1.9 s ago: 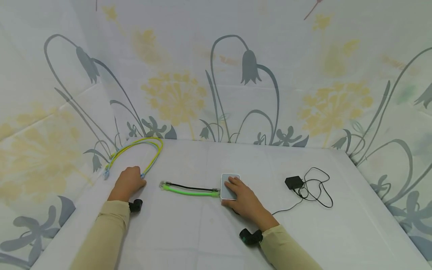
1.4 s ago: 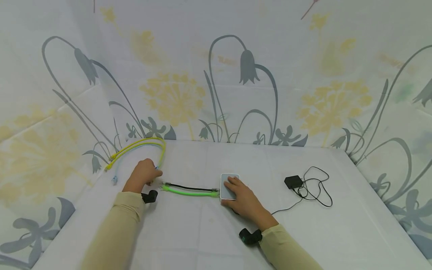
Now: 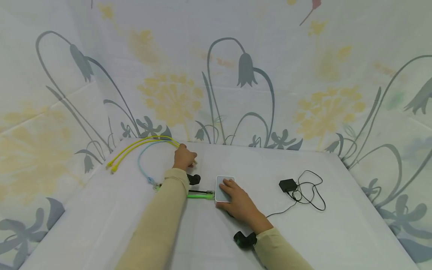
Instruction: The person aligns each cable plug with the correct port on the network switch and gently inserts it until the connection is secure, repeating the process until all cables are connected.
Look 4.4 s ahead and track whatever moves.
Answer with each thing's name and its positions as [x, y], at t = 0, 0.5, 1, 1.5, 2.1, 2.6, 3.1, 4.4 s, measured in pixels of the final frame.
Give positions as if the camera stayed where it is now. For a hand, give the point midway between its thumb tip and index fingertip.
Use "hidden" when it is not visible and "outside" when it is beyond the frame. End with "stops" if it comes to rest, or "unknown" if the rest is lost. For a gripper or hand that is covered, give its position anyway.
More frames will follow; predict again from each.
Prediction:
light blue network cable: [153, 143] [160, 141] [162, 141] [162, 141] [162, 141] [162, 141] [157, 144] [165, 152]
left hand: [192, 150] [200, 150] [195, 156] [185, 163] [169, 169] [165, 174] [168, 176] [198, 181]

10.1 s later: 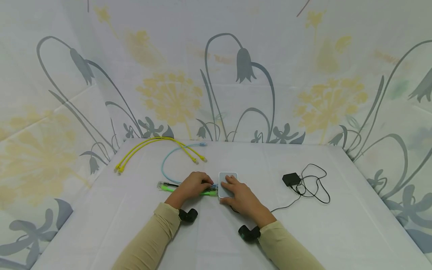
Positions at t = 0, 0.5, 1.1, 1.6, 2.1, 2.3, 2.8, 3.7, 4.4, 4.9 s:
left hand: [215, 184] [215, 184] [215, 184] [215, 184] [211, 183] [208, 181] [198, 175] [177, 165] [160, 163] [144, 163]

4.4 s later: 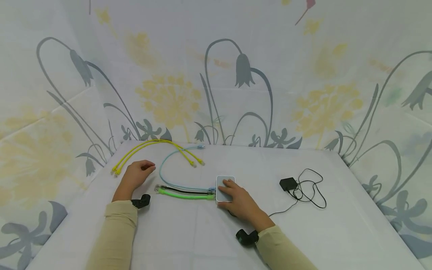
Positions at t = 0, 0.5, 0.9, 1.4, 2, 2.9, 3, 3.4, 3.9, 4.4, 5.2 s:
left hand: [158, 165] [142, 165] [132, 164] [127, 168] [128, 174] [144, 183] [147, 183] [155, 183] [156, 178] [165, 176] [172, 175]

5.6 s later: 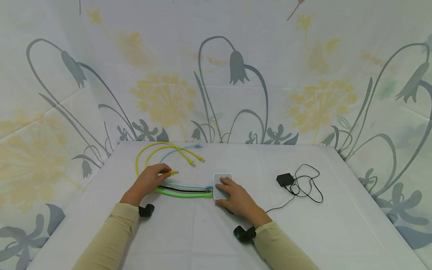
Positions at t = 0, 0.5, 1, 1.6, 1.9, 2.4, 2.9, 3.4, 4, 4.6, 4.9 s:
yellow network cable: [158, 149] [159, 150] [161, 152] [162, 153] [162, 154] [162, 155] stops
left hand: [174, 174] [183, 174] [189, 177] [194, 178] [197, 179] [201, 180] [205, 182] [207, 183] stops

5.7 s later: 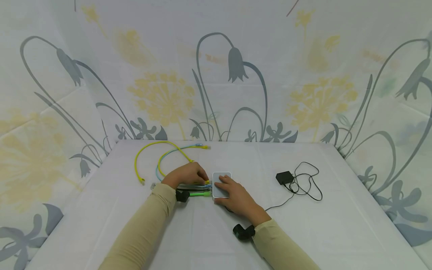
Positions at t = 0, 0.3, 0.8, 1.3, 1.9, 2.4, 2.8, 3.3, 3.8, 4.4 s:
left hand: [209, 181] [209, 181] [208, 182] [208, 183] [208, 182] [209, 183] [209, 183] [209, 183] [208, 182] [199, 182]

